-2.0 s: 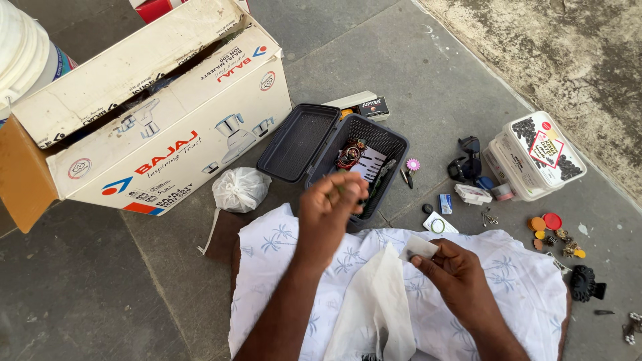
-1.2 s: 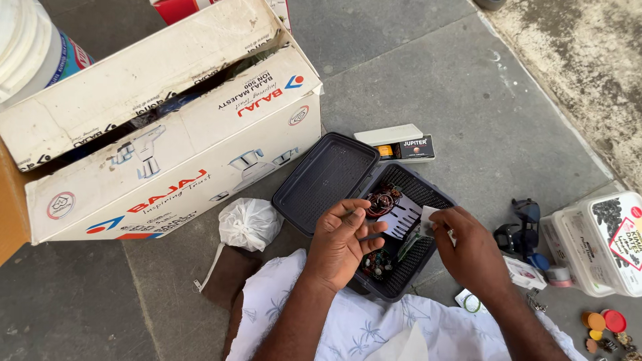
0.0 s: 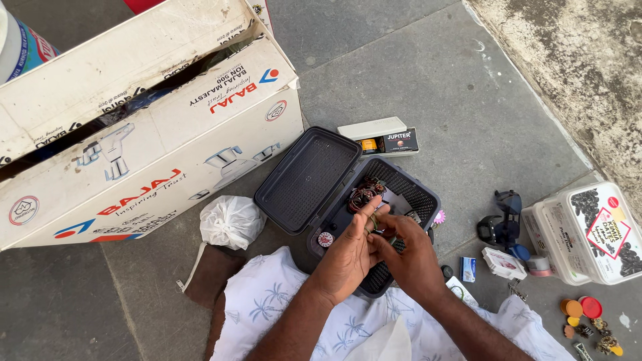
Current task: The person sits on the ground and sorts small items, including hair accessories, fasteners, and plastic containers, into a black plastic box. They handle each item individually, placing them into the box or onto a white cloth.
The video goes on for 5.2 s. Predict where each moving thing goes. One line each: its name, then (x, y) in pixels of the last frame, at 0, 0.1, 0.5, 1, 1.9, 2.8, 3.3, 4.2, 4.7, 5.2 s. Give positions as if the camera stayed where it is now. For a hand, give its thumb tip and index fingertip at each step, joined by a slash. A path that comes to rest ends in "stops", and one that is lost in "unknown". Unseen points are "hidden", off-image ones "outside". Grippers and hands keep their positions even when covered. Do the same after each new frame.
bunch of green hair bands: (374, 224) (374, 225) (380, 233) (384, 230) (364, 260) stops
white plug adapter: (504, 264) (504, 264) (504, 264) (504, 264) (504, 264) (504, 264) (504, 264) (493, 258) (487, 255) (465, 251)
left hand: (350, 213)/(380, 198) (351, 215)/(380, 200) (359, 220)/(379, 204) (327, 202)/(333, 205) (323, 198)/(329, 201) (346, 205)/(350, 206) (345, 205)/(350, 205) (346, 207)/(351, 207) (361, 212)/(364, 210) (367, 218)/(367, 212)
right hand: (371, 238)/(377, 220) (374, 236)/(377, 219) (375, 239)/(373, 222) (391, 235)/(387, 225) (380, 257)/(360, 244) (457, 288)/(453, 285) (451, 289)/(453, 282) (446, 255)/(444, 244) (497, 280)/(494, 257) (480, 268)/(487, 265)

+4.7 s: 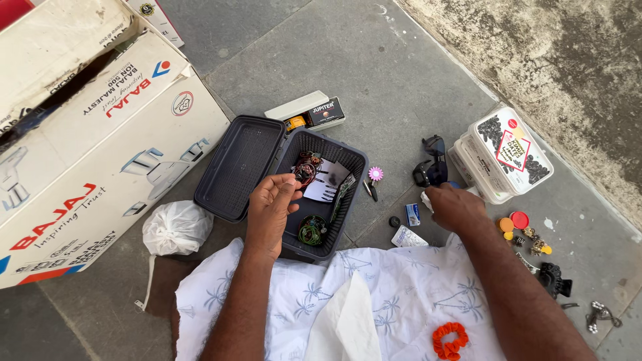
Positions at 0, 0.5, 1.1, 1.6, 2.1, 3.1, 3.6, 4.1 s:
white plug adapter: (427, 201) (401, 200) (347, 199) (343, 208) (341, 203) (298, 215) (302, 212) hidden
left hand: (292, 180)/(296, 179) (298, 184)/(300, 179) (356, 220)/(335, 186) (343, 226)/(341, 191) (313, 202)/(308, 173) (265, 172)/(263, 166) stops
right hand: (435, 218)/(429, 199) (411, 207)/(417, 203) (363, 212)/(363, 204) (352, 226)/(347, 189) (350, 225)/(349, 188) (295, 214)/(302, 207) (286, 203)/(297, 202) (291, 208)/(295, 198)

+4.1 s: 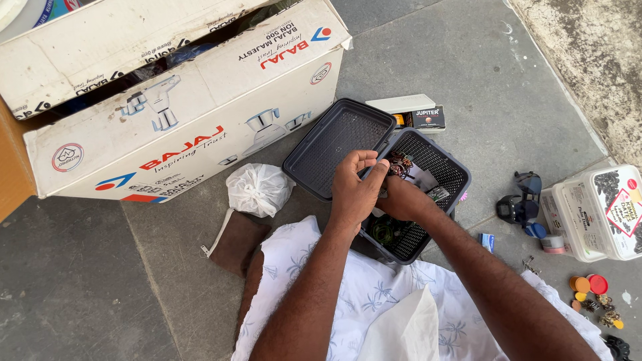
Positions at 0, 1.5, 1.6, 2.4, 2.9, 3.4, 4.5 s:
thin metal hair clip: (453, 208) (453, 208) (455, 215) (484, 234) (463, 242) (460, 241) hidden
left hand: (385, 163)/(377, 156) (386, 163)/(378, 155) (386, 162)/(379, 154) (389, 166)/(383, 158) (391, 167)/(384, 159) (392, 168)/(385, 160) (370, 162)/(368, 158)
right hand: (374, 203)/(378, 193) (458, 215)/(465, 215) (448, 217)/(460, 216) (486, 240)/(483, 231) (471, 250)/(459, 234) (469, 248)/(463, 229) (373, 222)/(370, 218)

